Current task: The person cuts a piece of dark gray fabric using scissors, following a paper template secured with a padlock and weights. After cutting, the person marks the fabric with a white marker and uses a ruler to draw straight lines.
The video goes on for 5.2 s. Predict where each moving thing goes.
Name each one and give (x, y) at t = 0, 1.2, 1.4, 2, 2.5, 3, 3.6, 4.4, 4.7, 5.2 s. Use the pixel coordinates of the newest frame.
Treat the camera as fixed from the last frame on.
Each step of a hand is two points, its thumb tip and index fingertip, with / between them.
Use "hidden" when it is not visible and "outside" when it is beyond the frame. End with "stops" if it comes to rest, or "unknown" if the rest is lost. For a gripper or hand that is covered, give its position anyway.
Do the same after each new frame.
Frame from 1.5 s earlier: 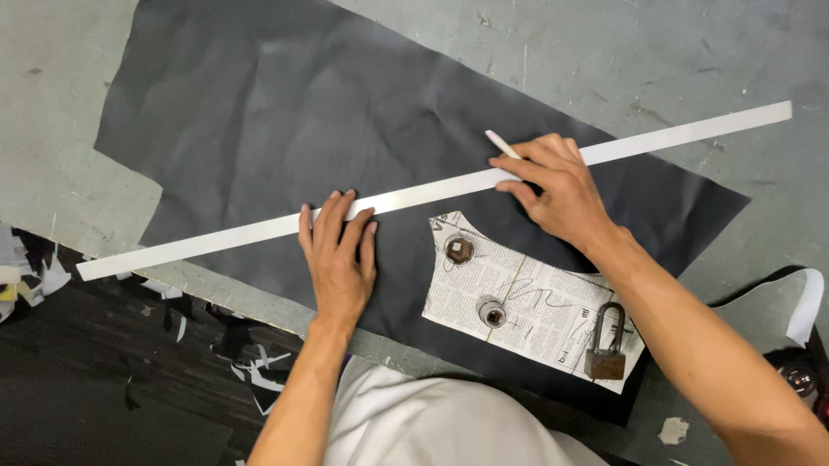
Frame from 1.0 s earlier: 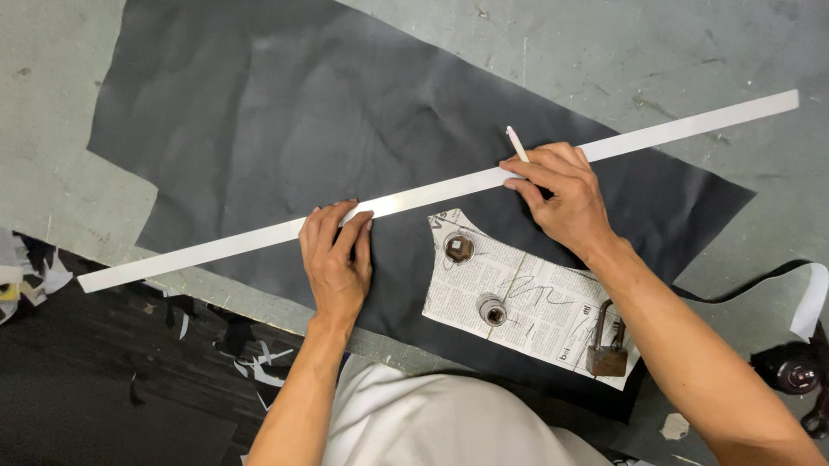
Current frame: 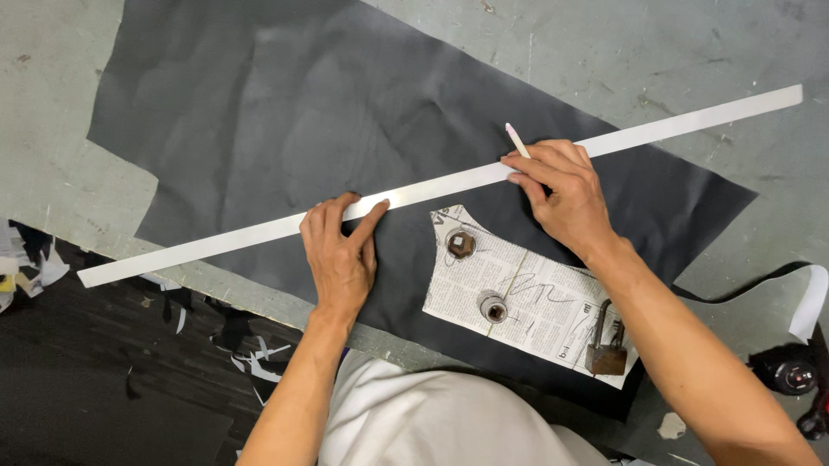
long metal ruler: (440, 186) (420, 189) (419, 185) (740, 302) (698, 270) (650, 286) (656, 289) (653, 282) (651, 281) (657, 285)
white marking pencil: (518, 142) (616, 168) (728, 182) outside (699, 460) (630, 452) (616, 443) (607, 441) (606, 439) (620, 447)
left hand: (369, 228)/(382, 203) (367, 224)/(386, 196) (371, 207)/(381, 184) (512, 237)/(536, 221) (730, 358)/(753, 342) (628, 354)/(653, 314) (617, 361)/(646, 317) (613, 363)/(644, 316) stops
right hand: (514, 178)/(506, 160) (631, 189)/(620, 161) (738, 212)/(721, 179) outside (656, 456)/(690, 452) (596, 448)/(624, 442) (583, 444)/(609, 435) (572, 442)/(599, 435) (570, 443)/(597, 434) (584, 448)/(614, 437)

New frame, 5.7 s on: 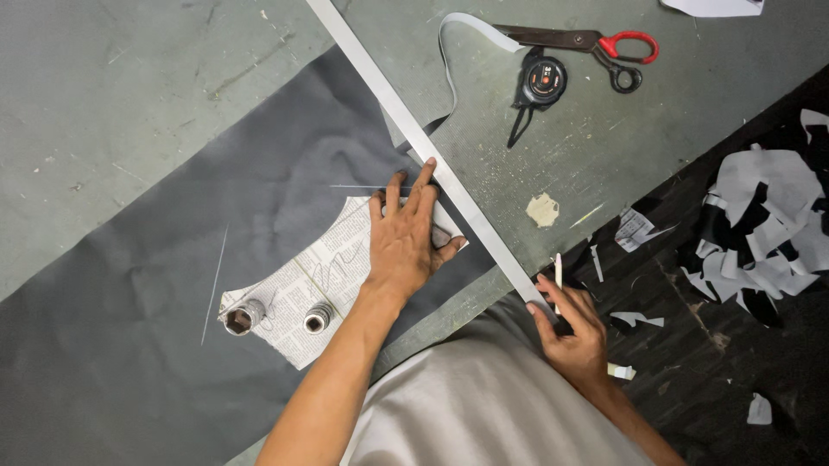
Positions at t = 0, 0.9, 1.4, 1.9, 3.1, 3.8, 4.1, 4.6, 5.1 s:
long metal ruler: (429, 155) (396, 124) (401, 123) (398, 121) (406, 64) (414, 131) stops
white marking pencil: (558, 276) (496, 248) (472, 231) (478, 237) (567, 164) (410, 221) (411, 220) (453, 207) (442, 219)
rusty long-shackle padlock: (435, 229) (435, 229) (435, 229) (435, 229) (435, 229) (420, 231) (416, 228) (397, 231) (393, 224)
left hand: (460, 248)/(431, 196) (458, 248)/(427, 173) (458, 248)/(427, 157) (461, 251)/(429, 160) (429, 256)/(374, 200) (455, 270)/(365, 196) (447, 276)/(361, 190) (431, 254)/(396, 199) (426, 249)/(398, 200)
right hand: (532, 307)/(541, 276) (504, 271)/(498, 237) (478, 246)/(473, 221) (482, 254)/(475, 228) (541, 212)/(545, 174) (445, 244)/(411, 235) (443, 246)/(409, 235) (463, 232)/(445, 205) (451, 233)/(435, 212)

